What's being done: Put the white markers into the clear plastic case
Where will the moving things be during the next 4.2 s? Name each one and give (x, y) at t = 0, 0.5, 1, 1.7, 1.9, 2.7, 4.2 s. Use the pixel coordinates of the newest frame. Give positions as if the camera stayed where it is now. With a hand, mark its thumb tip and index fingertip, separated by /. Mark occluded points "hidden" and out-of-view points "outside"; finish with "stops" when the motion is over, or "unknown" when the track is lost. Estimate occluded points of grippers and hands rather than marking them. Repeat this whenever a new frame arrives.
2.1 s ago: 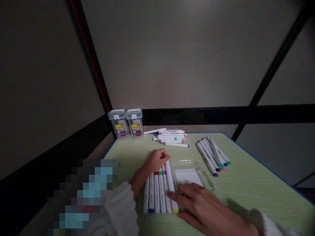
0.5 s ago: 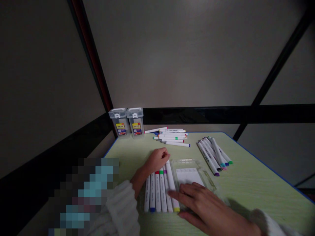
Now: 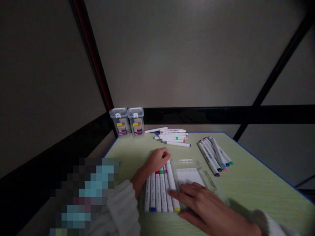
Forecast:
white marker with yellow end: (173, 186) (173, 186) (173, 186) (176, 187) (177, 188) (182, 191) (193, 193)
right hand: (181, 214)/(167, 195) (182, 214)/(168, 196) (181, 214)/(167, 196) (185, 212)/(174, 204) (189, 211)/(171, 199) (187, 199)/(182, 204) (201, 186)/(188, 181)

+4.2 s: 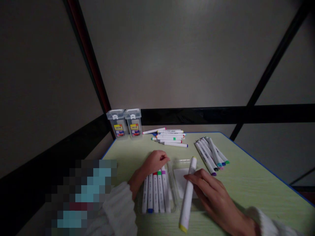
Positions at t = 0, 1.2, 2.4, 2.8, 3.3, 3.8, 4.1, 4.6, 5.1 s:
white marker with yellow end: (188, 193) (197, 156) (199, 160) (203, 161) (207, 158) (216, 160) stops
left hand: (169, 159)/(166, 163) (168, 159)/(167, 163) (168, 159)/(167, 163) (168, 159)/(167, 163) (168, 159)/(166, 163) (168, 159)/(166, 163) (169, 160)/(167, 163) (171, 163)/(168, 163) (175, 157)/(171, 155)
right hand: (197, 186)/(184, 181) (207, 172)/(194, 162) (199, 168)/(198, 164) (201, 165)/(200, 160) (207, 162)/(205, 157) (207, 161)/(205, 157) (206, 161)/(204, 157) (196, 172)/(188, 167) (193, 178)/(186, 177)

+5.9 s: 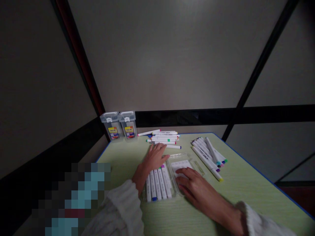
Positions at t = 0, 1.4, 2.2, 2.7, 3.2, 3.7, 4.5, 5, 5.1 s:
white marker with dark blue end: (169, 146) (166, 147) (167, 147) (169, 149) (170, 154) (172, 160) (170, 167) (171, 174) (171, 173)
left hand: (168, 156)/(167, 146) (162, 151)/(166, 154) (161, 146)/(159, 145) (161, 142)/(156, 142) (163, 144)/(160, 140) (164, 145)/(165, 144) (168, 150)/(169, 154) (169, 156)/(170, 157) (169, 157)/(170, 158)
right hand: (182, 185)/(176, 187) (180, 186)/(177, 189) (181, 185)/(177, 189) (182, 183)/(178, 186) (186, 179)/(177, 177) (185, 180)/(174, 175) (181, 187)/(168, 182) (177, 192)/(168, 191) (176, 192)/(169, 192)

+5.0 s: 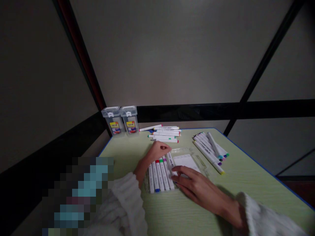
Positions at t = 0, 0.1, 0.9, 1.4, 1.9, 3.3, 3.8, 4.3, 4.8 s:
white marker with dark blue end: (173, 167) (172, 166) (173, 170) (174, 171) (174, 172) (173, 172) (174, 169) (175, 168) (183, 159)
right hand: (179, 183)/(170, 182) (179, 183)/(171, 183) (181, 191)/(172, 172) (182, 187)/(172, 175) (182, 187)/(173, 179) (177, 193)/(168, 180) (177, 190)/(173, 184) (177, 187)/(177, 188) (183, 176)/(184, 178)

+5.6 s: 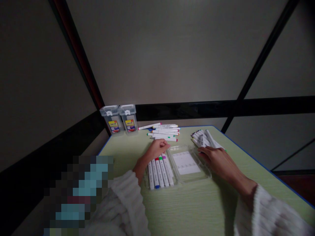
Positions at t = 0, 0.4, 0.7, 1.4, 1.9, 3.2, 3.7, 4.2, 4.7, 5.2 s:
white marker with dark blue end: (203, 144) (205, 143) (206, 144) (207, 143) (208, 144) stops
white marker with red end: (166, 139) (166, 139) (166, 139) (166, 139) (166, 139) (166, 139) (167, 141) (169, 146) (170, 146) (171, 143)
left hand: (170, 146)/(168, 149) (170, 147)/(168, 149) (170, 147)/(169, 149) (170, 147)/(168, 149) (169, 148)/(169, 149) (167, 147)/(166, 139) (167, 148)/(167, 140) (167, 147)/(166, 146) stops
right hand: (201, 153)/(198, 153) (204, 153)/(201, 154) (204, 154)/(203, 156) (206, 154)/(205, 154) (206, 152)/(209, 154) (192, 161)/(188, 161) (190, 164)/(187, 165) (190, 166)/(189, 170) stops

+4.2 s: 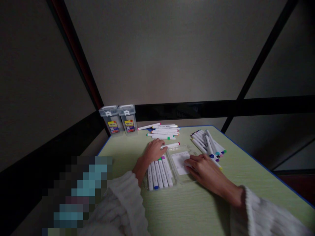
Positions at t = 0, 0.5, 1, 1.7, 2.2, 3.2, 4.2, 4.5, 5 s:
white marker with red end: (168, 146) (169, 147) (170, 143) (173, 152) (173, 157) (170, 165) (171, 168) stops
left hand: (166, 148)/(166, 146) (166, 147)/(165, 147) (165, 147)/(166, 146) (165, 147)/(171, 149) (166, 148)/(173, 146) (161, 144)/(160, 136) (167, 152)/(162, 137) (167, 152)/(163, 140) (167, 152)/(162, 146)
right hand: (189, 167)/(188, 171) (188, 167)/(188, 172) (188, 167)/(188, 170) (190, 163)/(178, 156) (183, 173)/(171, 168) (175, 182)/(170, 184) (176, 187)/(168, 170) stops

